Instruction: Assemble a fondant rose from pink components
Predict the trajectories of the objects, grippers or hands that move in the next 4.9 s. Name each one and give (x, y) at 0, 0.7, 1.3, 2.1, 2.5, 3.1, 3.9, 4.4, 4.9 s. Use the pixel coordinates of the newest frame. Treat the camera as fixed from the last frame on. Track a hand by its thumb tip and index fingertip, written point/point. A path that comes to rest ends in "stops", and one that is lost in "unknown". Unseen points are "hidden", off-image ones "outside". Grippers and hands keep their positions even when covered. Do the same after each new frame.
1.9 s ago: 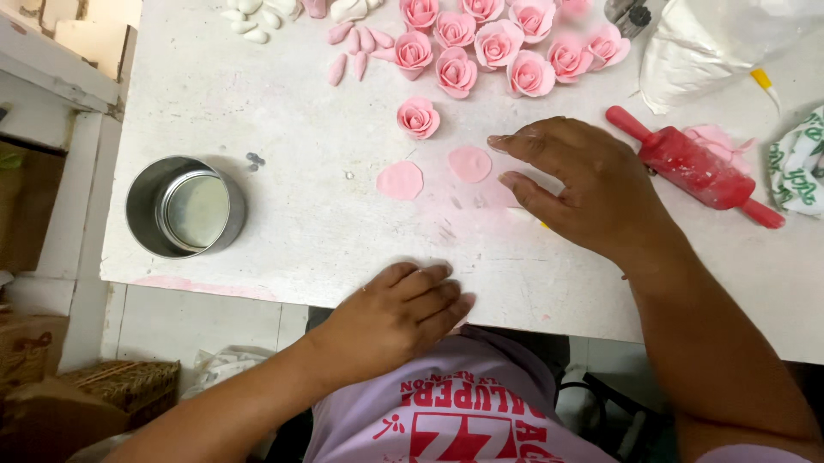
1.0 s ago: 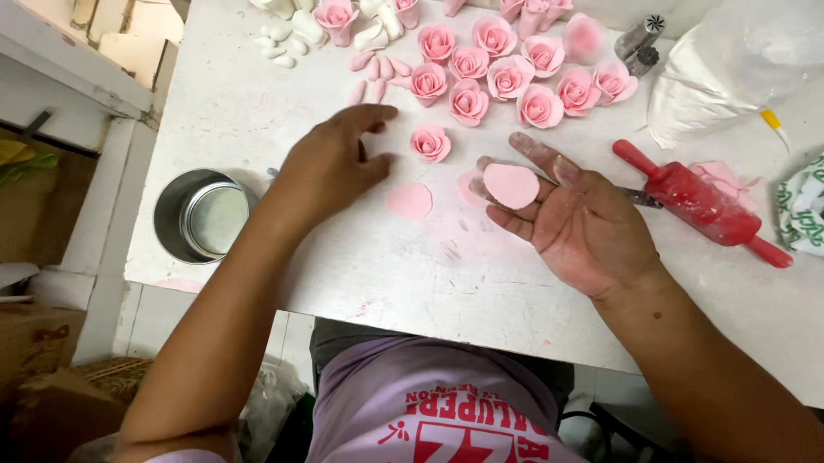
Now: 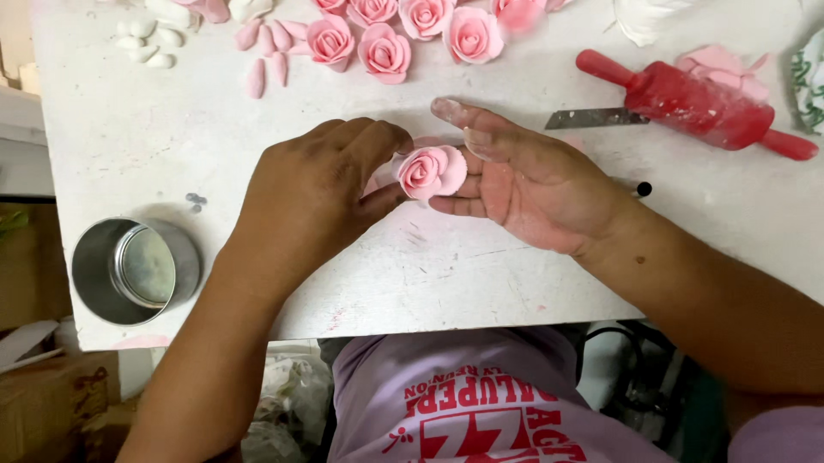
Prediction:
pink fondant rose: (422, 174) (428, 179) (427, 182) (426, 183) (424, 181) (426, 184) (408, 146) (442, 163) (434, 160)
flat pink fondant petal: (451, 170) (449, 175) (448, 177) (450, 172) (450, 168) (448, 174) (455, 130) (472, 135) (461, 131)
left hand: (415, 179)/(396, 150) (406, 187)/(396, 157) (409, 193)/(395, 160) (401, 195)/(393, 165) (408, 187)/(394, 158) (403, 196)/(415, 151) (432, 186)/(407, 122) (462, 200)/(438, 155) (465, 199)/(447, 163)
right hand: (473, 134)/(432, 104) (471, 143)/(429, 110) (468, 150)/(426, 113) (466, 147)/(423, 116) (467, 137)/(424, 112) (465, 149)/(426, 114) (511, 134)/(486, 84) (481, 169)/(473, 139) (480, 166)/(491, 154)

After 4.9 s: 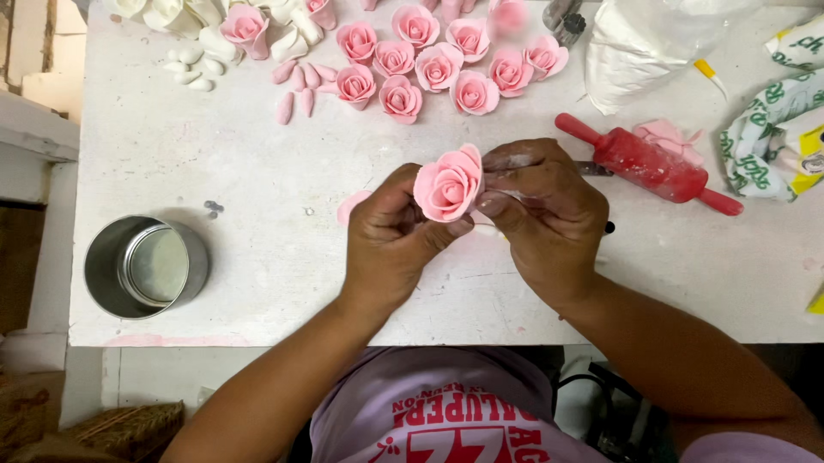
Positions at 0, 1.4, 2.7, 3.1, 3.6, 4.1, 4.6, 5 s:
pink fondant rose: (448, 186) (443, 190) (450, 187) (447, 205) (328, 187) (308, 182) (305, 182) (325, 218)
flat pink fondant petal: (469, 167) (469, 184) (468, 167) (451, 174) hidden hidden hidden hidden
flat pink fondant petal: hidden hidden hidden hidden (420, 187) (420, 187) (423, 184) (422, 261)
yellow and white modelling tool: (520, 244) (520, 244) (520, 244) (520, 244) (520, 244) (533, 249) (546, 254) (557, 258)
left hand: (468, 222)/(454, 192) (467, 222)/(455, 167) (460, 225)/(423, 175) (452, 243)/(439, 190) (355, 217)/(326, 189) (334, 212)/(304, 187) (332, 215)/(307, 184) (350, 256)/(332, 227)
right hand: (482, 196)/(492, 187) (490, 194)/(469, 187) (466, 203)/(461, 178) (471, 206)/(462, 188) (460, 178)/(455, 171) (416, 184)/(406, 169) (425, 190)/(420, 169) (426, 271)/(414, 239)

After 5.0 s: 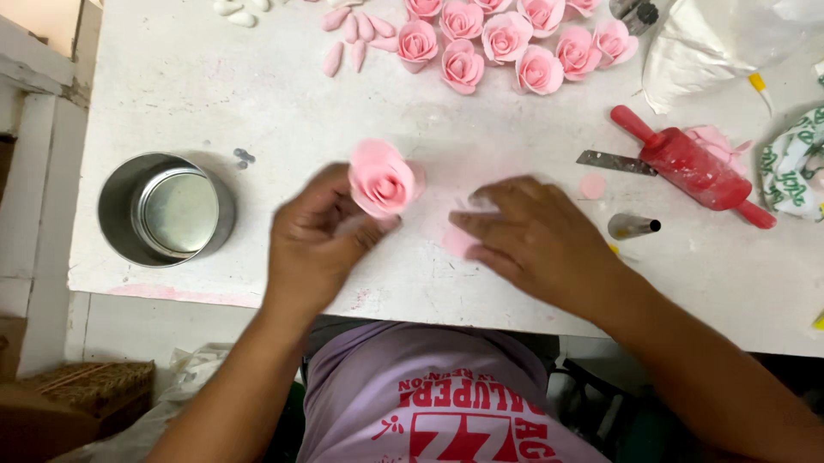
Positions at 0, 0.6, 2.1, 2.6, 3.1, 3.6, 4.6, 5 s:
pink fondant rose: (382, 180) (491, 260) (486, 253) (483, 251) (486, 254) (492, 259) (503, 246) (508, 245)
flat pink fondant petal: (460, 239) hidden (497, 234) (495, 244) (498, 251) (505, 255) (534, 242) (537, 239)
yellow and white modelling tool: (613, 250) (583, 274) stops
left hand: (404, 224)/(389, 191) (473, 287)/(481, 248) (467, 262)/(470, 227) (469, 262)/(470, 223) (464, 262)/(476, 221) (468, 266)/(484, 226) (499, 271)/(499, 234) (508, 274)/(499, 234)
right hand: (470, 249)/(458, 215) (482, 376)/(455, 373) (517, 241)/(487, 214) (512, 253)/(485, 223) (507, 256)/(475, 234) (516, 257)/(493, 228) (559, 266)/(564, 229) (540, 268)/(550, 245)

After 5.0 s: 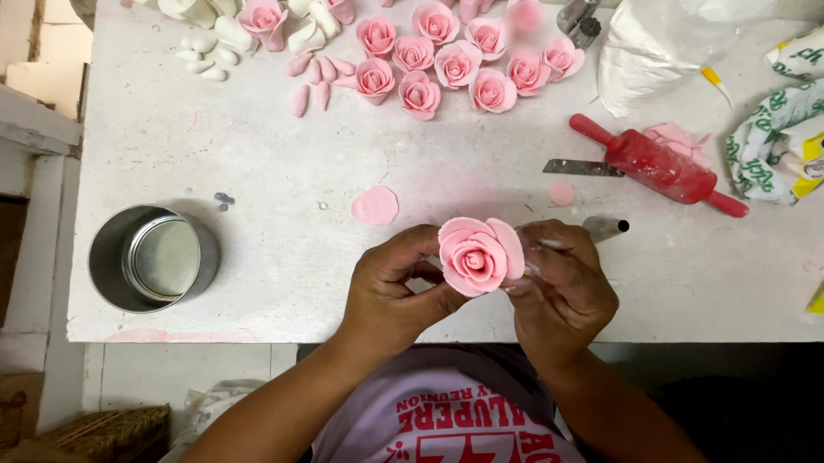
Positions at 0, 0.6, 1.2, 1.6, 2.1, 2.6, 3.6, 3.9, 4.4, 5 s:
pink fondant rose: (478, 257) (480, 255) (467, 240) (472, 236) (474, 230) (466, 233) (445, 257) (455, 271) (454, 263) (472, 256)
flat pink fondant petal: (509, 248) (506, 239) (500, 222) (500, 217) (499, 214) (495, 218) hidden hidden hidden hidden
left hand: (480, 285)/(467, 247) (476, 278)/(465, 242) (458, 264)/(452, 229) (460, 251)/(454, 217) (462, 248)/(454, 213) (454, 251)/(450, 221) (444, 274)/(448, 237) (459, 293)/(457, 275) (458, 288)/(453, 256) (455, 276)/(448, 235)
right hand: (510, 276)/(517, 253) (519, 276)/(521, 246) (513, 226)/(514, 215) (519, 220)/(515, 203) (514, 223)/(510, 198) (509, 246)/(530, 183) (505, 295)/(477, 240) (487, 287)/(480, 255) (489, 269)/(477, 248) (466, 255)/(455, 244)

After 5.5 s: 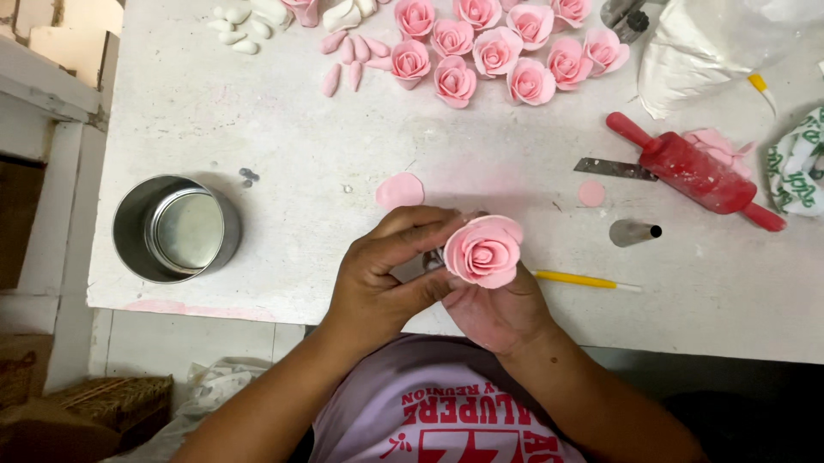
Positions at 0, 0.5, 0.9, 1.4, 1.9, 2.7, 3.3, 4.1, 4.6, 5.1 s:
pink fondant rose: (483, 251) (341, 200) (312, 180) (318, 177) (399, 223) (442, 232) (433, 226) (444, 235) (445, 238) (426, 251)
flat pink fondant petal: (399, 192) (399, 192) (399, 192) (403, 205) (455, 205) (466, 218) (461, 212) (475, 213) (473, 219) (451, 239)
left hand: (464, 277)/(466, 222) (372, 236)/(348, 215) (342, 214)/(320, 197) (347, 212)/(324, 192) (396, 239)/(383, 200) (427, 250)/(421, 211) (422, 246)/(413, 208) (447, 250)/(426, 217) (446, 251)/(430, 213) (446, 257)/(425, 219)
right hand: (473, 260)/(468, 243) (457, 215)/(453, 201) (405, 200)/(400, 162) (402, 197)/(411, 187) (452, 179)/(448, 161) (450, 194)/(429, 164) (464, 194)/(440, 158) (461, 287)/(474, 226) (452, 324)/(510, 245) (420, 354)/(467, 225)

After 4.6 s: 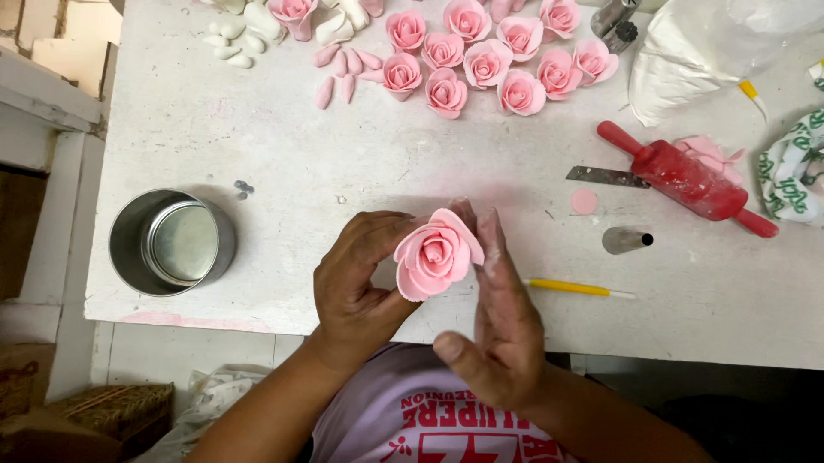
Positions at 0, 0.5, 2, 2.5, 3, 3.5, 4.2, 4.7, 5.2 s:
pink fondant rose: (435, 255) (417, 267) (466, 292) (425, 253) (416, 231) (403, 220) (395, 216) stops
flat pink fondant petal: (465, 233) (443, 253) hidden hidden hidden hidden hidden hidden hidden
left hand: (438, 265)/(422, 227) (438, 271)/(417, 234) (460, 295)/(469, 233) (437, 262)/(424, 222) (414, 252)/(409, 212) (402, 243)/(393, 209) (360, 236)/(355, 191) (382, 193)/(367, 215) (377, 188)/(365, 218)
right hand: (444, 339)/(499, 262) (412, 369)/(458, 240) (472, 265)/(466, 249) (461, 291)/(464, 257) (467, 259)/(468, 175) (446, 244)/(433, 173) (429, 203)/(418, 168) (410, 196)/(417, 173) (416, 191)/(416, 167)

